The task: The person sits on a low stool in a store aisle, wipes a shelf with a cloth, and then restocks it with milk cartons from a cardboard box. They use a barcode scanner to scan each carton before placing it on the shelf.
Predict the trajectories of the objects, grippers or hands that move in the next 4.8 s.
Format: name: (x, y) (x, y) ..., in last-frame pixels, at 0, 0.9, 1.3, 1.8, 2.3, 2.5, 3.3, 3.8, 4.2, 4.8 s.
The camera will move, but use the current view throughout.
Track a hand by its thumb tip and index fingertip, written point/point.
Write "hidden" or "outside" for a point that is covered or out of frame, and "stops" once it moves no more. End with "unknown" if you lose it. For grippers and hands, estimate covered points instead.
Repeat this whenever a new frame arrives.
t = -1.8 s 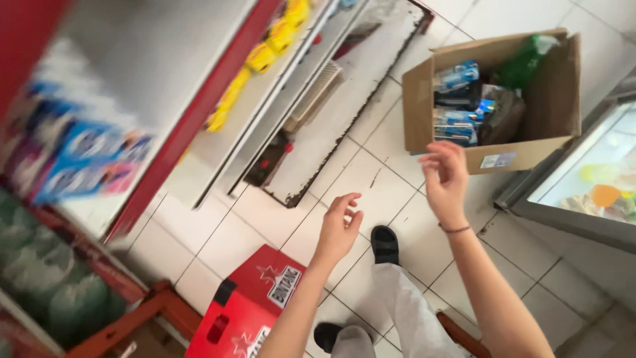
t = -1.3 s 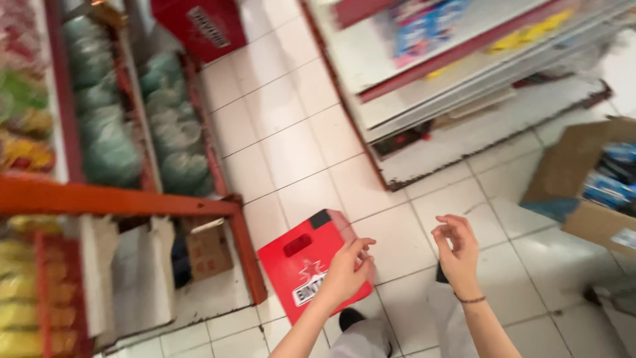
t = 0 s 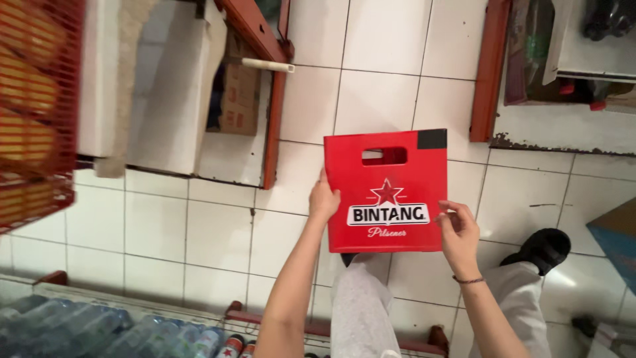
brown cardboard box: (618, 244) (618, 244) (618, 244) (618, 244) (618, 244) (618, 244) (618, 244) (618, 244) (618, 244) outside
red Bintang crate: (387, 192) (467, 211) (490, 229) (508, 240) (545, 261) (551, 253) (556, 220) (576, 204) stops
left hand: (337, 192)/(321, 166) (415, 201)/(408, 178) (440, 220)/(433, 195) (460, 231)/(457, 190) (512, 228)/(530, 196) (530, 225)/(556, 192) (533, 214)/(560, 181) outside outside outside
right hand: (443, 215)/(441, 205) (507, 176)/(503, 151) (499, 189)/(491, 164) (520, 200)/(508, 179) (578, 224)/(559, 200) (601, 218)/(582, 202) (607, 214)/(586, 196) outside outside outside

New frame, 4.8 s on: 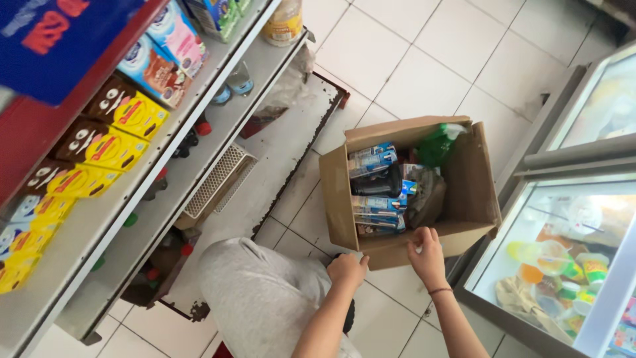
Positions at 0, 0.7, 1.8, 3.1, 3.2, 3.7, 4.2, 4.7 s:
brown cardboard box: (412, 191) (406, 199) (375, 202) (362, 174) stops
green spray bottle: (437, 145) (437, 145) (437, 145) outside outside outside outside outside
left hand: (368, 257)/(354, 267) (350, 250)/(352, 258) (333, 217)/(325, 200) outside outside outside outside outside
right hand: (409, 241)/(416, 234) (407, 195)/(417, 179) (423, 206)/(423, 197) outside outside outside outside outside

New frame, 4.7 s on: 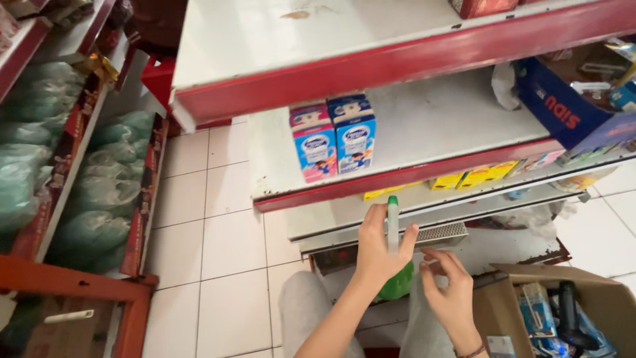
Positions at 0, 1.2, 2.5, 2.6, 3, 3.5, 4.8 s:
green spray bottle: (395, 264) (430, 276) (492, 250) (495, 253) (515, 263) (549, 265) outside
blue SiDU cardboard tray: (581, 99) (581, 99) outside outside outside outside outside
left hand: (412, 225)/(395, 209) (456, 234)/(433, 226) (548, 205)/(528, 193) (550, 206)/(530, 193) (578, 212)/(557, 198) (621, 204)/(603, 185) outside
right hand: (425, 265)/(426, 251) (472, 261)/(472, 248) (553, 160)/(586, 136) (550, 158)/(581, 130) (625, 149)/outside outside outside

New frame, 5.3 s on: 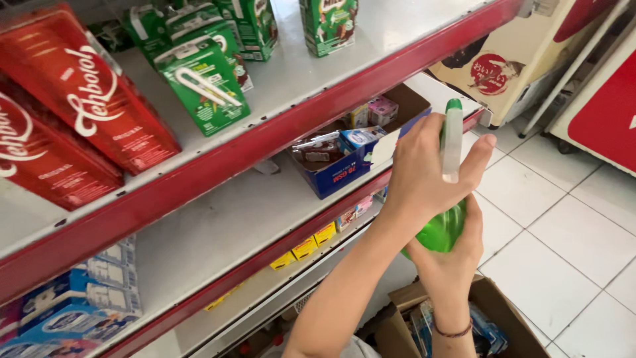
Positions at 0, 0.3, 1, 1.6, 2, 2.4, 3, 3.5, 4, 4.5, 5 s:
green spray bottle: (442, 204) (392, 225) (200, 325) outside outside outside (436, 349) (453, 345) outside outside outside
olive-brown cloth: hidden hidden hidden hidden hidden hidden outside outside outside outside (424, 353)
left hand: (492, 141)/(454, 141) (420, 161)/(389, 156) (173, 266)/(153, 262) outside outside outside (431, 354)/(434, 329) (447, 354)/(458, 336) outside/(463, 343) outside outside/(405, 314)
right hand: (402, 227)/(465, 191) (359, 250)/(413, 207) outside/(234, 283) outside outside outside/(225, 351) outside/(448, 354) outside outside outside (418, 357)/(427, 331)

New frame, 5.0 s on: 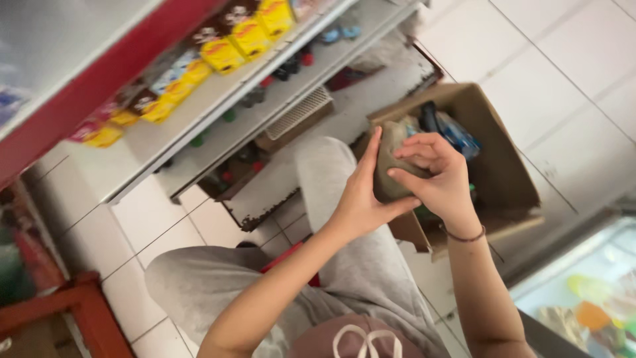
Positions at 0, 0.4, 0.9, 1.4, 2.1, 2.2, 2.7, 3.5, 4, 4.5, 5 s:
olive-brown cloth: (395, 161) (259, 233) (22, 313) outside (72, 148) (113, 100) outside (202, 14) outside outside (210, 8)
left hand: (418, 203)/(376, 124) (278, 229)/(256, 195) (63, 301)/(19, 284) (33, 285)/outside (112, 141)/(74, 116) (155, 106)/(123, 73) (50, 195)/(28, 172) (235, 34)/outside outside outside (243, 32)/outside
right hand: (392, 172)/(405, 142) (295, 196)/(289, 181) (204, 181)/(195, 175) (105, 233)/(89, 229) (120, 136)/(107, 126) (128, 127)/(115, 117) (129, 119)/(120, 115) (279, 2)/outside outside outside (297, 21)/(292, 13)

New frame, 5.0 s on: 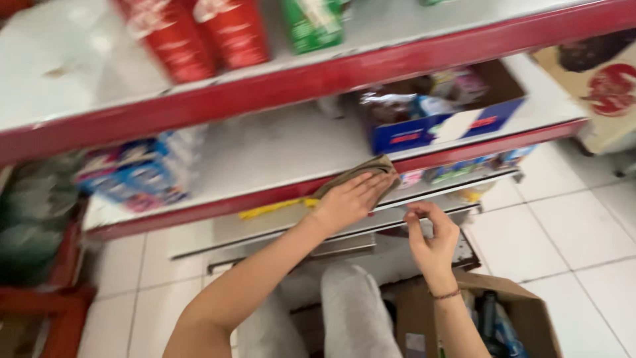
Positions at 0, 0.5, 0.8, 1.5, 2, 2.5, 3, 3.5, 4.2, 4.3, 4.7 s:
olive-brown cloth: (360, 181) (171, 225) (100, 267) (204, 234) (197, 236) (133, 248) (273, 222) (450, 182) (571, 155) (579, 145) (491, 165)
left hand: (370, 198)/(391, 175) (194, 239)/(204, 213) (125, 269)/(120, 238) (222, 244)/(220, 222) (212, 249)/(205, 227) (150, 260)/(145, 237) (304, 231)/(286, 211) (489, 189)/(469, 178) (629, 149)/(598, 151) (625, 151)/(595, 157) (501, 182)/(518, 156)
right hand: (413, 213)/(412, 207) (273, 223)/(265, 199) (253, 230)/(244, 194) (275, 248)/(259, 216) (274, 251)/(258, 218) (267, 253)/(256, 219) (307, 235)/(308, 211) (491, 230)/(497, 215) (546, 258)/(553, 246) (534, 260)/(540, 246) (499, 263)/(502, 250)

